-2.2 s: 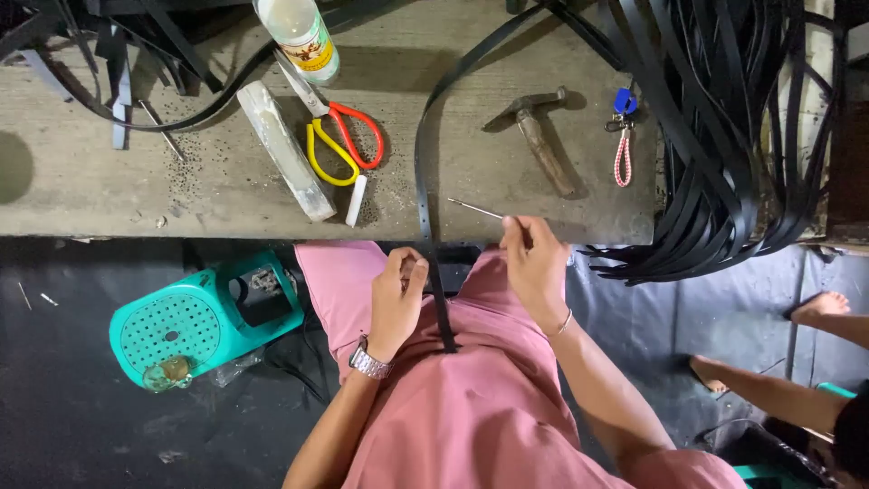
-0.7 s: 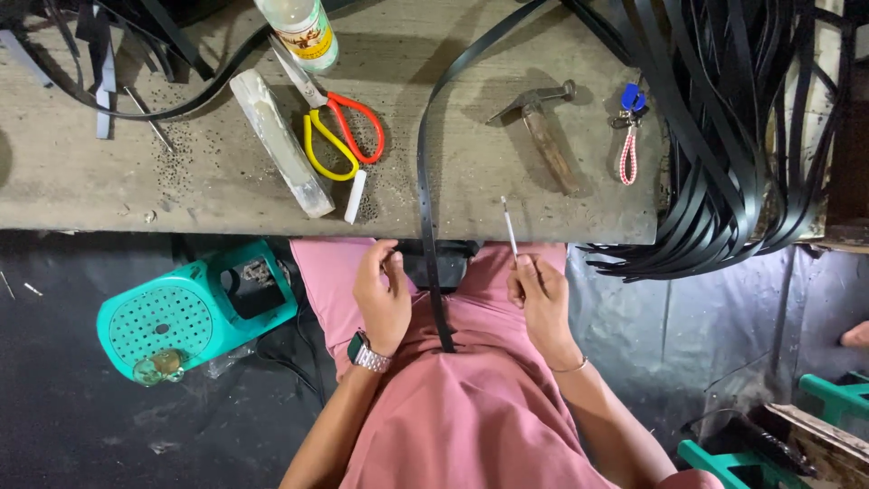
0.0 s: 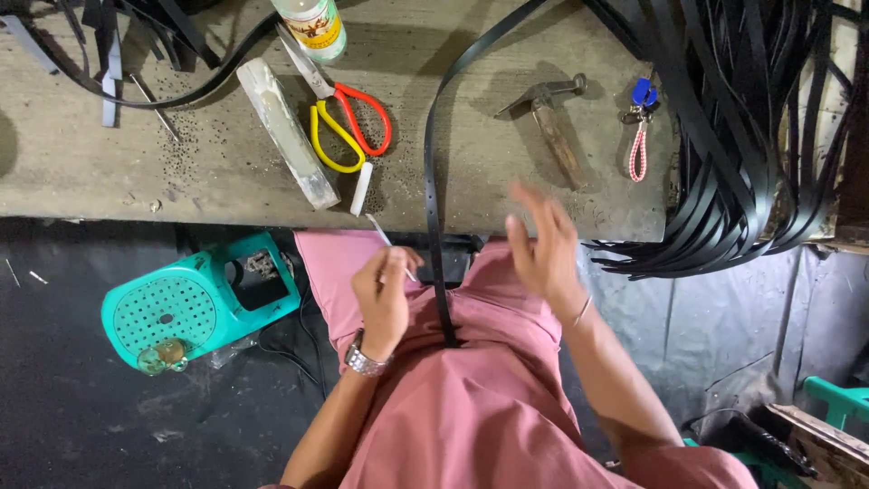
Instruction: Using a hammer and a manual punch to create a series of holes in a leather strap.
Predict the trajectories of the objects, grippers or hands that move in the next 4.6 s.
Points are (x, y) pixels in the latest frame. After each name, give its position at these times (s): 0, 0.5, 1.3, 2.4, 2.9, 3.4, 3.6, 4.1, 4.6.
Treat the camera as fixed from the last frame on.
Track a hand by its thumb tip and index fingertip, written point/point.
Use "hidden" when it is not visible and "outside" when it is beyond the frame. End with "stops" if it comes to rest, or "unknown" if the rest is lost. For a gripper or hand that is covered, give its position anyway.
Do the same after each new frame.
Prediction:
thin metal hole punch: (390, 246) (380, 248) (393, 245) (408, 247) (430, 254) (407, 183) stops
black leather strap: (430, 122) (430, 122) (430, 122) (430, 122) (452, 119) (468, 112) (466, 116) (499, 125) (497, 128)
left hand: (397, 251)/(414, 274) (388, 250)/(402, 274) (400, 246)/(411, 269) (414, 253)/(428, 263) (436, 269)/(441, 279) (426, 198)/(419, 189) (490, 212)/(507, 218) (490, 158)/(490, 145) (496, 228)/(499, 220)
right hand: (515, 217)/(511, 187) (475, 237)/(467, 207) (528, 242)/(537, 217) (475, 273)/(468, 264) (462, 235)/(456, 237) (494, 234)/(477, 244) (479, 239)/(468, 252) (507, 267)/(488, 285) (504, 266)/(491, 276)

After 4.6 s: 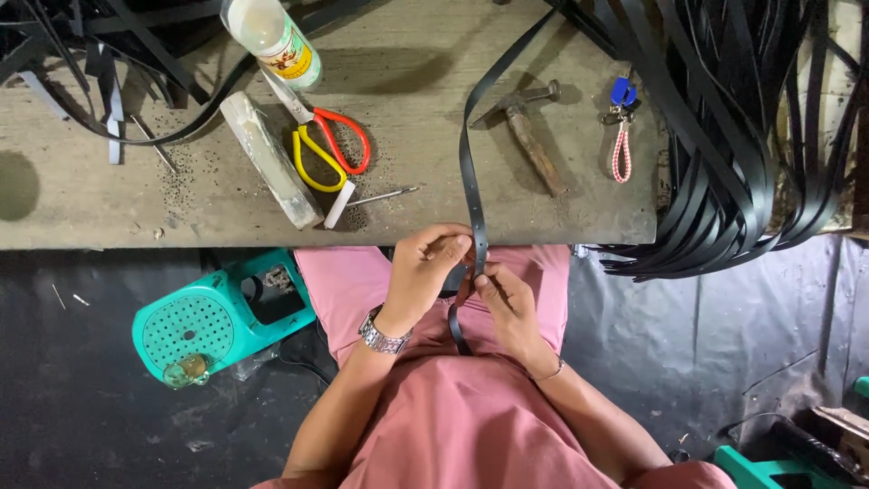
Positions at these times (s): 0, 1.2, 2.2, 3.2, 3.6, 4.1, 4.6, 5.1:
black leather strap: (464, 139) (472, 139) (466, 141) (456, 147) (488, 132) (541, 203) (622, 59) outside
left hand: (468, 237)/(472, 228) (488, 246)/(491, 234) (471, 219)/(479, 213) (452, 244)/(461, 242) (529, 243)/(509, 236) (520, 211)/(493, 208) (489, 223)/(477, 209) outside
right hand: (481, 274)/(470, 284) (477, 285)/(468, 290) (474, 282)/(462, 289) (485, 265)/(474, 293) (542, 249)/(534, 257) outside/(847, 218) outside (848, 10)/(824, 42)

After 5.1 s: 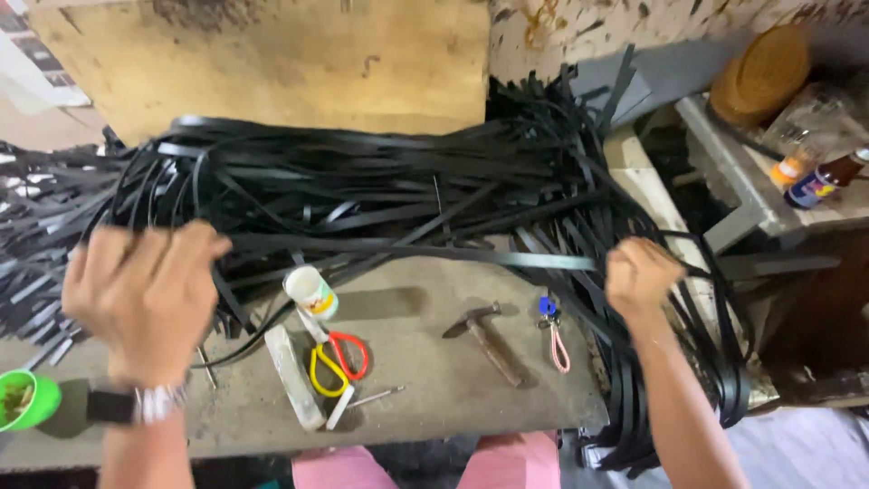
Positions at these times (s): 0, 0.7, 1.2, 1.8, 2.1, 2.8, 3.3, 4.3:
black leather strap: hidden hidden hidden (626, 319) (630, 317) (576, 319) (529, 312) (402, 310)
left hand: (247, 226)/(205, 235) (517, 345)/(520, 345) (576, 424)/(578, 422) (561, 440)/(556, 442) (565, 437)/(556, 440) (543, 456)/(546, 447) (474, 467)/(475, 459) (441, 418)/(429, 401)
right hand: (623, 253)/(622, 268) (666, 370)/(663, 371) (693, 443)/(699, 428) (682, 419)/(690, 402) (684, 417)/(692, 405) (552, 409)/(554, 410) (543, 262)/(539, 267) (431, 391)/(418, 365)

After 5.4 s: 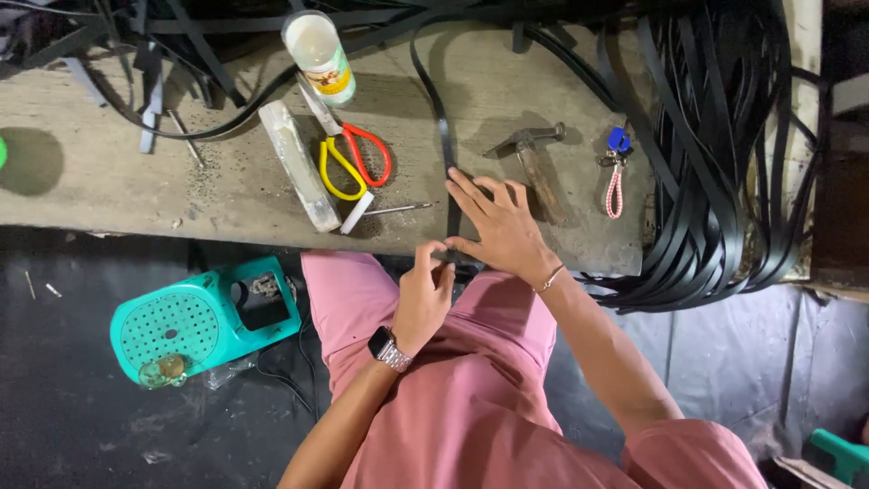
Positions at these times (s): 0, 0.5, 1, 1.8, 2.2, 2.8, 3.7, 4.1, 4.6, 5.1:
thin metal hole punch: (401, 208) (401, 208) (413, 207) (398, 231) (406, 220) (412, 205) (439, 192) (442, 193) (447, 197) (457, 204)
black leather strap: (444, 129) (445, 116) (447, 124) (443, 131) (455, 136) (452, 132) (462, 130) (461, 131) (462, 131) (455, 136)
left hand: (449, 265)/(443, 250) (414, 219)/(412, 207) (418, 210)/(412, 209) (414, 218)/(429, 222) (406, 214)/(421, 222) (411, 200)/(418, 199) (440, 190)/(445, 194) (442, 192)/(447, 195) (448, 199)/(454, 202) (457, 200)/(460, 209)
right hand: (440, 243)/(445, 182) (436, 224)/(442, 166) (443, 231)/(454, 175) (442, 239)/(443, 187) (441, 244)/(443, 190) (442, 237)/(445, 189) (447, 235)/(451, 174) (446, 235)/(451, 174) (448, 237)/(452, 176) (527, 179)/(549, 160)

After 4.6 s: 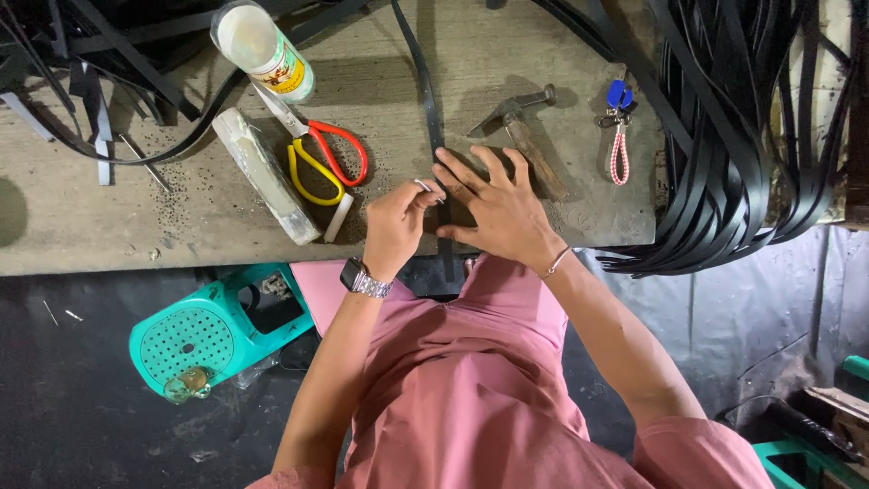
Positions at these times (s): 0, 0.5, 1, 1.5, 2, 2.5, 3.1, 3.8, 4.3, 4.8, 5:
thin metal hole punch: (429, 190) (441, 197) (445, 197) (448, 198) (443, 192) (419, 174) (426, 175) (441, 183) (442, 185) (438, 180) (422, 172)
hammer with wooden handle: (527, 140) (524, 140) (501, 209) (527, 183) (547, 147) (547, 147) (547, 147) (523, 175) (493, 175) (548, 134) (548, 134)
left hand: (431, 192)/(438, 194) (440, 192)/(445, 201) (439, 198)/(444, 206) (441, 196)/(448, 203) (441, 193)/(448, 196) (422, 169)/(430, 178) (427, 175)/(436, 183) (435, 187)/(442, 194) (432, 190)/(442, 195) (434, 186)/(441, 193) (424, 177)/(427, 189)
right hand: (436, 233)/(432, 166) (516, 156)/(538, 132) (492, 233)/(516, 239) (514, 210)/(535, 206) (442, 220)/(442, 175) (437, 227)/(443, 182) (438, 227)/(448, 186) (507, 207)/(531, 205) (491, 206)/(513, 188) (460, 194)/(446, 157) (445, 204)/(434, 166)

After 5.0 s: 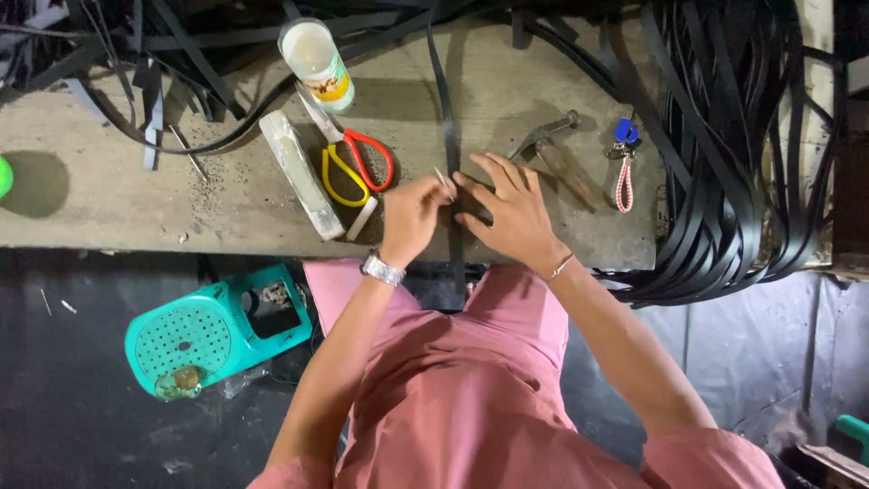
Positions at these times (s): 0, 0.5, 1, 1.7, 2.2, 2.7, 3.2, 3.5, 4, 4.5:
hammer with wooden handle: (558, 159) (558, 159) (558, 159) (506, 187) (517, 177) (559, 151) (559, 151) (559, 151) (560, 156) (537, 189)
right hand: (462, 214)/(456, 178) (454, 224)/(455, 182) (462, 221)/(465, 186) (499, 216)/(524, 208) (510, 204)/(535, 196) (447, 213)/(451, 176) (451, 222)/(453, 182) (450, 222)/(455, 182) (556, 167)/(573, 165) (531, 218)/(545, 213)

